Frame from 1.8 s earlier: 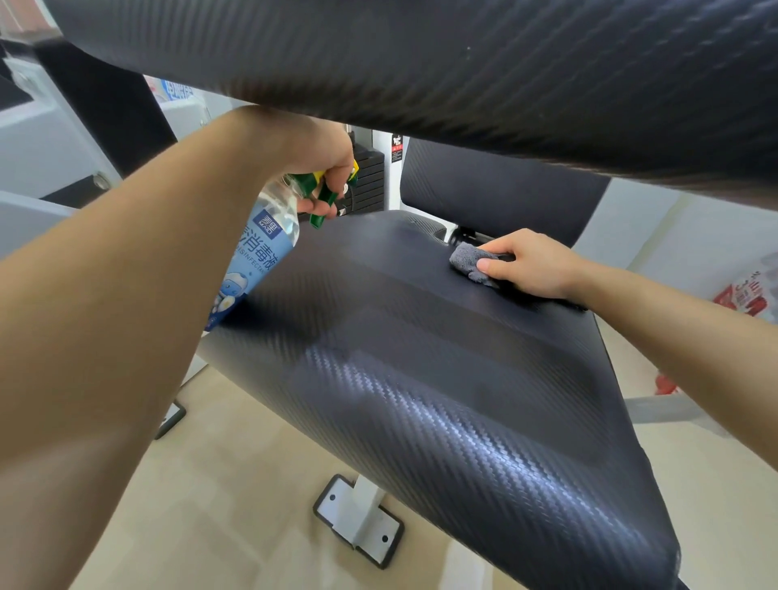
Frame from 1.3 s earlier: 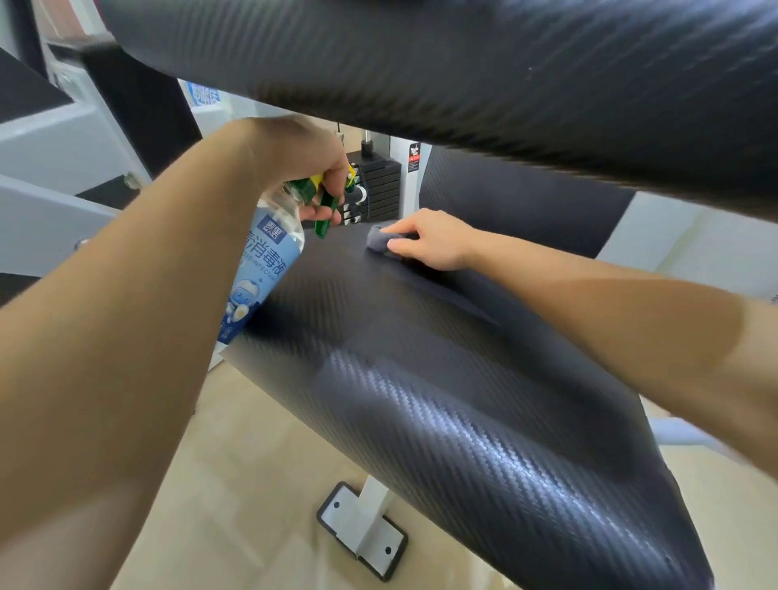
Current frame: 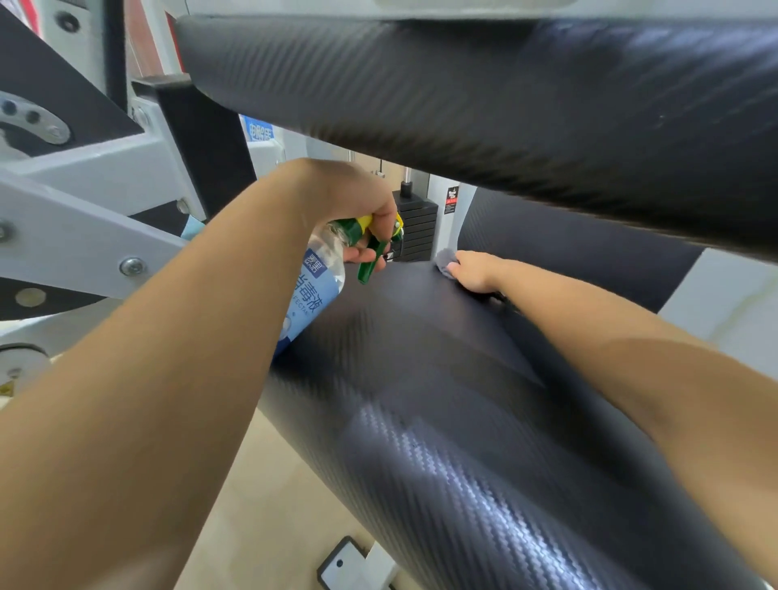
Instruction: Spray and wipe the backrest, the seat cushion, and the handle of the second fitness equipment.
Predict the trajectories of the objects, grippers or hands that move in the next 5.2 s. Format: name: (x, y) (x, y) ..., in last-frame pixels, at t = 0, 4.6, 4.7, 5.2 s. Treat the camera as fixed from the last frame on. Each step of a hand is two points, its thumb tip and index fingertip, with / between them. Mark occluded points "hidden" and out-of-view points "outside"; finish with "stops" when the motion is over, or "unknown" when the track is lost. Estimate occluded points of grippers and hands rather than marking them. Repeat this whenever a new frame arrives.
gray and yellow cleaning cloth: (447, 262) (710, 369) (708, 368) (702, 346)
right hand: (452, 263)/(457, 267) (725, 365)/(709, 375) (727, 366)/(711, 375) (711, 335)/(691, 343)

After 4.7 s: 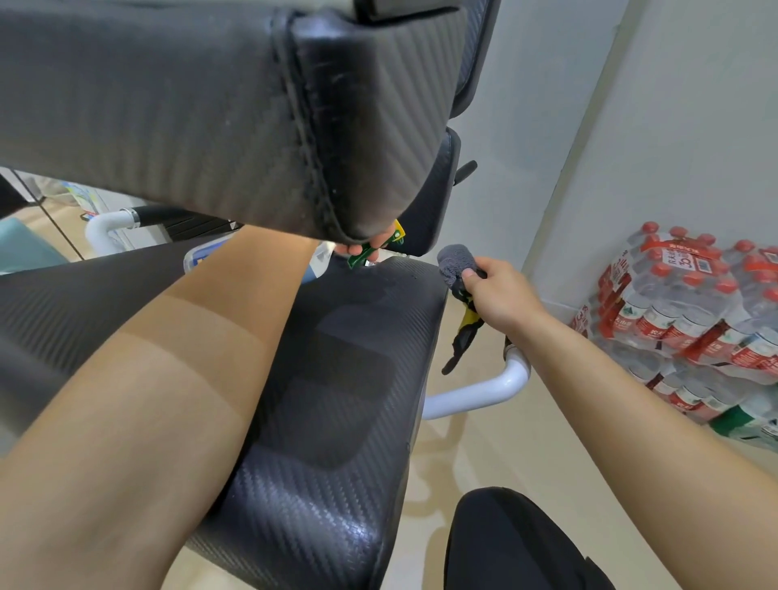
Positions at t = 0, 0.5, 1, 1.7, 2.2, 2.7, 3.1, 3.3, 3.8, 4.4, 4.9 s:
clear spray bottle with blue label and yellow-green trigger: hidden hidden (312, 263) (309, 263) (314, 268) (318, 273) (397, 281) (420, 288) (412, 299) (397, 285) (394, 283)
gray and yellow cleaning cloth: (458, 274) (461, 256) (393, 277) (405, 266) (398, 279) (458, 282) (580, 300) (603, 315) (645, 329) (503, 318) (508, 336)
right hand: (469, 268)/(461, 279) (466, 245)/(454, 256) (405, 284)/(394, 284) (417, 276)/(405, 276) (414, 286)/(399, 287) (472, 278)/(451, 280) (596, 301)/(581, 283) (617, 317)/(605, 299) (663, 331)/(650, 311) (525, 311)/(509, 325) (527, 336)/(513, 341)

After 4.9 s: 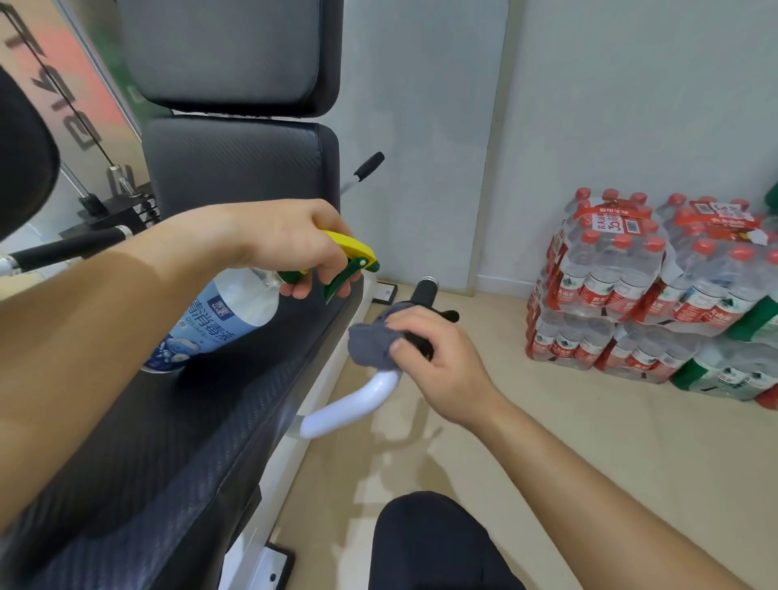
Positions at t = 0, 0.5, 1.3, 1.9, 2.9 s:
gray and yellow cleaning cloth: (377, 342) (427, 315) (417, 318) (402, 321) (401, 327)
right hand: (395, 339)/(385, 345) (422, 322)/(421, 317) (416, 287)/(399, 298) (392, 319)/(399, 312) (395, 324)/(396, 323)

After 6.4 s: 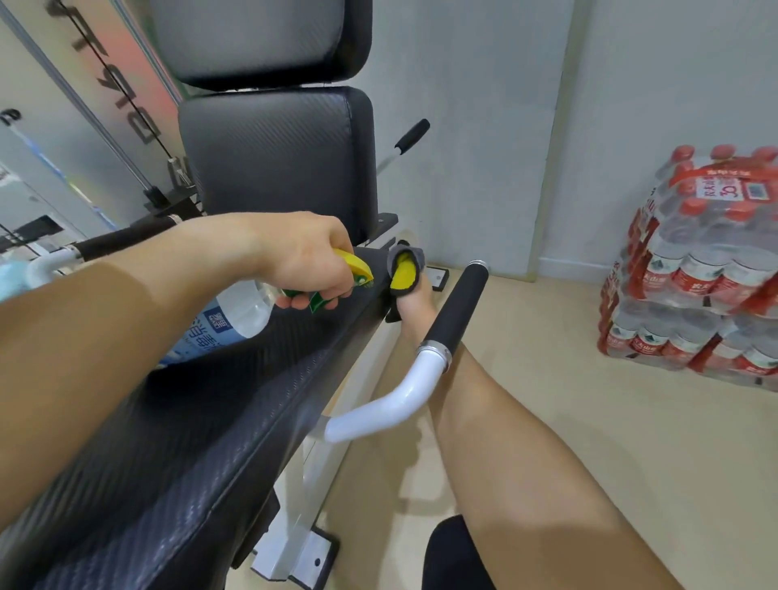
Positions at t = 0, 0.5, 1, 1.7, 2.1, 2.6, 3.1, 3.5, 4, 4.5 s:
clear spray bottle with blue label and yellow-green trigger: (229, 315) (182, 333) (138, 350) hidden outside outside outside outside outside outside
gray and yellow cleaning cloth: hidden hidden (391, 362) (407, 503) (454, 538) (437, 535) (283, 444) (222, 553) outside outside
left hand: (328, 289)/(335, 299) (296, 300)/(311, 311) (270, 308)/(289, 320) outside outside (315, 569)/(318, 536) outside outside outside outside

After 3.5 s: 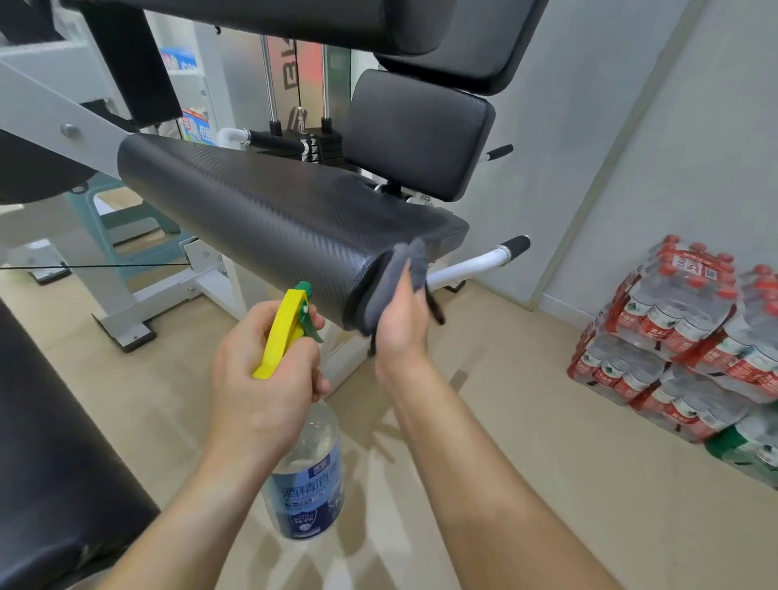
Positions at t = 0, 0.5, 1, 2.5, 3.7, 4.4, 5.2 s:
clear spray bottle with blue label and yellow-green trigger: (304, 462) (272, 463) (222, 464) (64, 353) (74, 286) (78, 277) (81, 273)
gray and yellow cleaning cloth: (389, 280) (336, 297) (298, 246) (266, 226) (194, 204) (176, 201) (123, 163)
left hand: (306, 353)/(324, 326) (275, 342)/(290, 322) (227, 331)/(243, 309) (72, 210)/(114, 191) (89, 207)/(117, 187) (72, 198)/(96, 182) (71, 186)/(83, 180)
right hand: (407, 256)/(408, 248) (331, 298)/(371, 251) (295, 272)/(288, 256) (260, 281)/(247, 244) (200, 214)/(211, 176) (198, 208)/(197, 169) (133, 183)/(116, 141)

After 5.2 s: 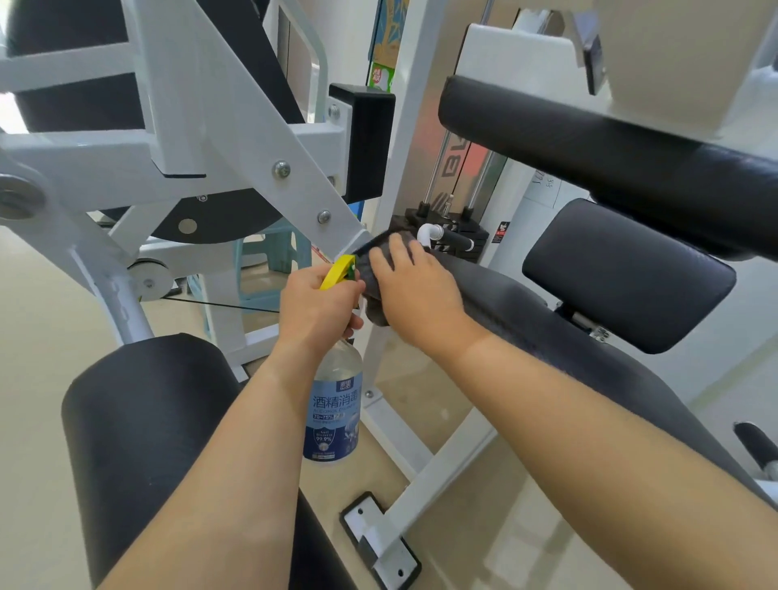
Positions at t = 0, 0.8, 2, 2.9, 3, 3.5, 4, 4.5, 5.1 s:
clear spray bottle with blue label and yellow-green trigger: (333, 389) (337, 394) (542, 552) hidden hidden hidden hidden hidden hidden
gray and yellow cleaning cloth: (381, 268) (404, 283) (638, 465) outside outside hidden hidden outside outside
left hand: (349, 293)/(360, 288) (360, 299)/(371, 299) (580, 424)/(596, 399) outside unknown
right hand: (385, 290)/(380, 245) (421, 296)/(429, 257) (672, 505)/(667, 416) outside outside unknown

